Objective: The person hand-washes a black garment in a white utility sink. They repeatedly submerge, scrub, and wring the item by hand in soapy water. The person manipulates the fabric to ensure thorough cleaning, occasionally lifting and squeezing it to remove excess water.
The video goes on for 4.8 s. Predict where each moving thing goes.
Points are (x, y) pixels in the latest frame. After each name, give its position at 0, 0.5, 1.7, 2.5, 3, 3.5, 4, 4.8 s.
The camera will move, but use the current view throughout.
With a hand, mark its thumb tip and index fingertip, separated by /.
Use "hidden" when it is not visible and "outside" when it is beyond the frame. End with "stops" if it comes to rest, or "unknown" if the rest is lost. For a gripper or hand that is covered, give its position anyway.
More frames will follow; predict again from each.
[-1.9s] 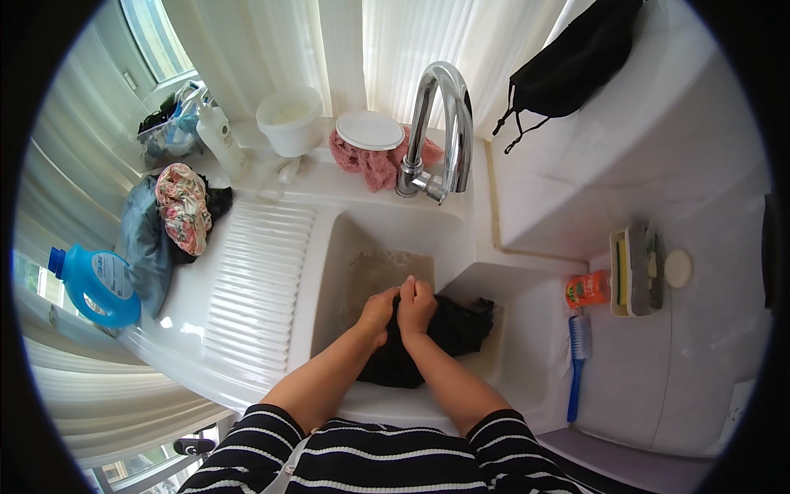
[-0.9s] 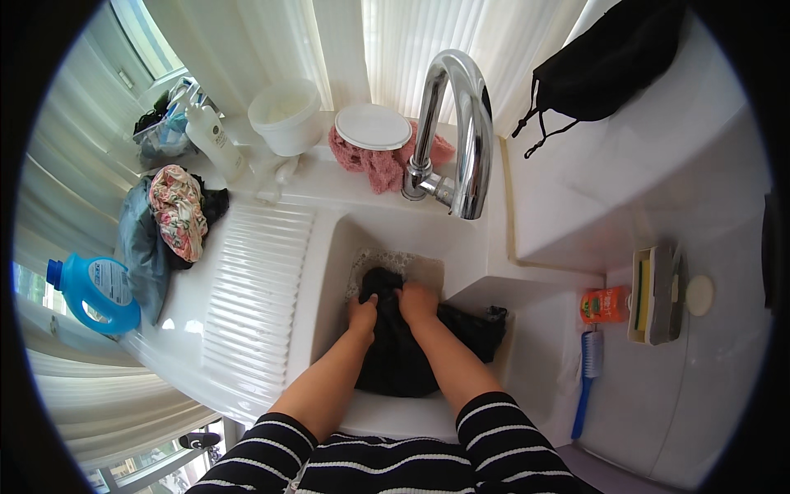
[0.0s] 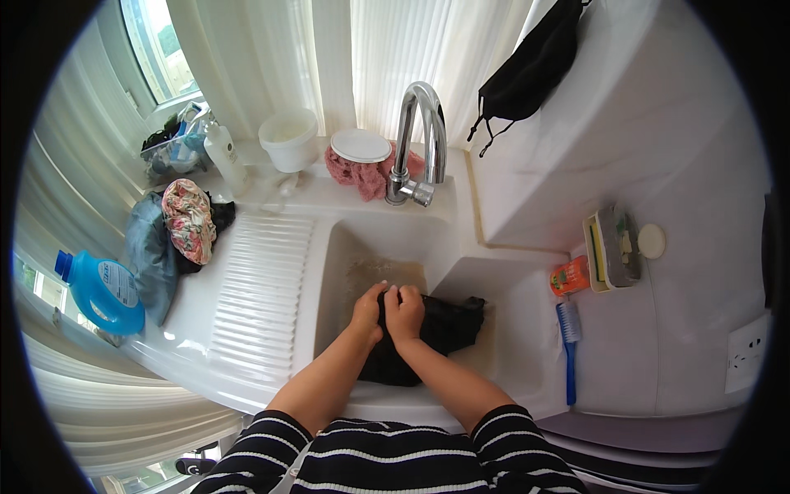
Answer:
black garment: (426, 333) (427, 331) (415, 327) (433, 335) (431, 331) (399, 340) (384, 326) (416, 322)
left hand: (383, 282)/(389, 289) (382, 289)/(390, 296) (361, 291)/(373, 288) (398, 284)/(403, 306) (389, 288)/(395, 305) (376, 304)/(354, 303) (340, 295)/(319, 304) (409, 349)/(422, 282)
right hand: (391, 291)/(396, 304) (377, 295)/(386, 308) (352, 308)/(360, 306) (412, 283)/(406, 303) (399, 293)/(396, 310) (423, 330)/(430, 326) (467, 306)/(474, 313) (485, 261)/(479, 274)

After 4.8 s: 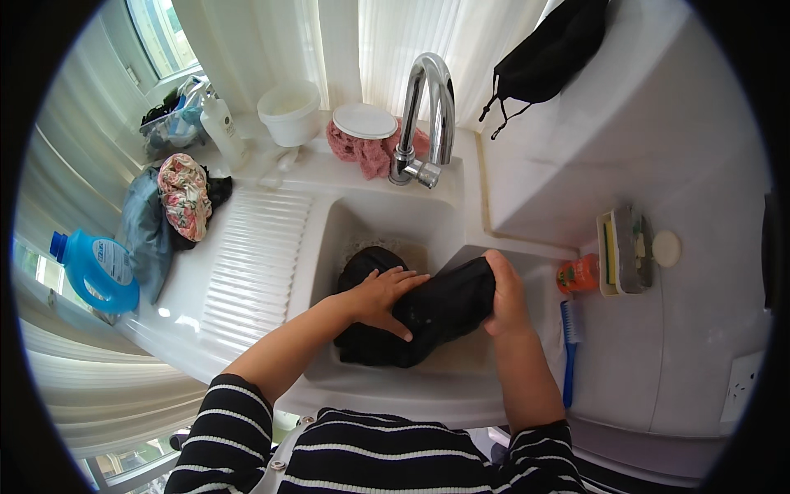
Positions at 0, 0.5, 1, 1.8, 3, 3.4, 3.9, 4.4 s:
black garment: (413, 311) (430, 307) (395, 312) (391, 320) (426, 330) (428, 331) (429, 329) (390, 321)
left hand: (405, 338)/(424, 268) (380, 312)/(383, 309) (384, 275)/(380, 250) (358, 264)/(367, 271) (378, 270)/(388, 283) (387, 281)/(397, 286) (387, 285)/(395, 287) (379, 280)/(371, 258)
right hand: (491, 252)/(484, 266) (517, 229)/(505, 238) (391, 280)/(392, 253) (397, 278)/(399, 280) (371, 298)/(382, 302) (396, 281)/(400, 285) (399, 284)/(402, 294) (385, 278)/(388, 256)

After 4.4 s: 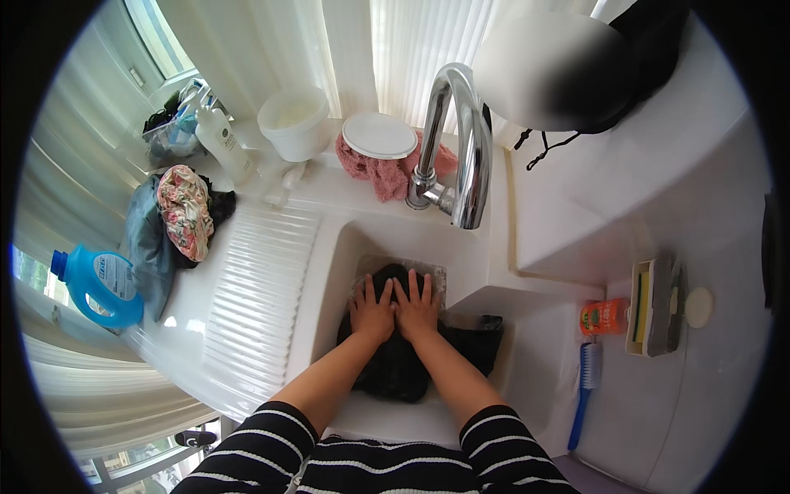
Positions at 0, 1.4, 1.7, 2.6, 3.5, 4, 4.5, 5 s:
black garment: (400, 346) (441, 367) (437, 368) (438, 369) (404, 345) (401, 350) (438, 366) (436, 368)
left hand: (391, 303)/(384, 278) (390, 305)/(401, 314) (393, 305)/(402, 312) (392, 310)/(402, 319) (391, 312)/(391, 288) (381, 293)/(365, 291) (381, 301)/(398, 306) (387, 307)/(401, 317)
right hand: (397, 300)/(401, 277) (396, 319)/(408, 313) (400, 320)/(409, 327) (393, 323)/(401, 334) (398, 314)/(398, 289) (405, 307)/(421, 295) (395, 320)/(409, 322) (385, 331)/(393, 334)

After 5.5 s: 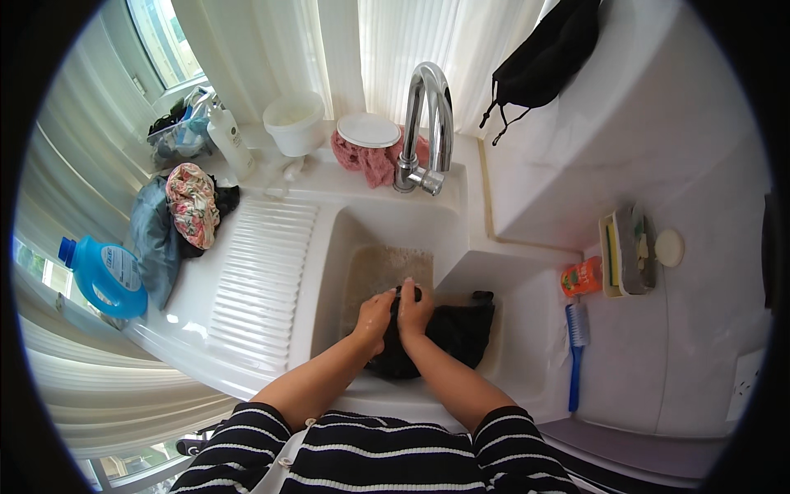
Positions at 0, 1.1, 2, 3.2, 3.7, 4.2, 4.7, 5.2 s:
black garment: (430, 336) (393, 317) (397, 321) (427, 337) (429, 337) (398, 325) (394, 332) (423, 335)
left hand: (392, 289)/(399, 295) (362, 288)/(353, 278) (379, 287)/(368, 267) (374, 275)/(378, 291) (382, 279)/(392, 288) (382, 277)/(376, 255) (373, 262)/(375, 263) (368, 263)/(380, 278)
right hand: (397, 287)/(400, 297) (405, 298)/(416, 277) (390, 280)/(399, 258) (364, 299)/(373, 305) (398, 279)/(401, 287) (392, 273)/(402, 254) (382, 281)/(391, 280) (367, 295)/(375, 303)

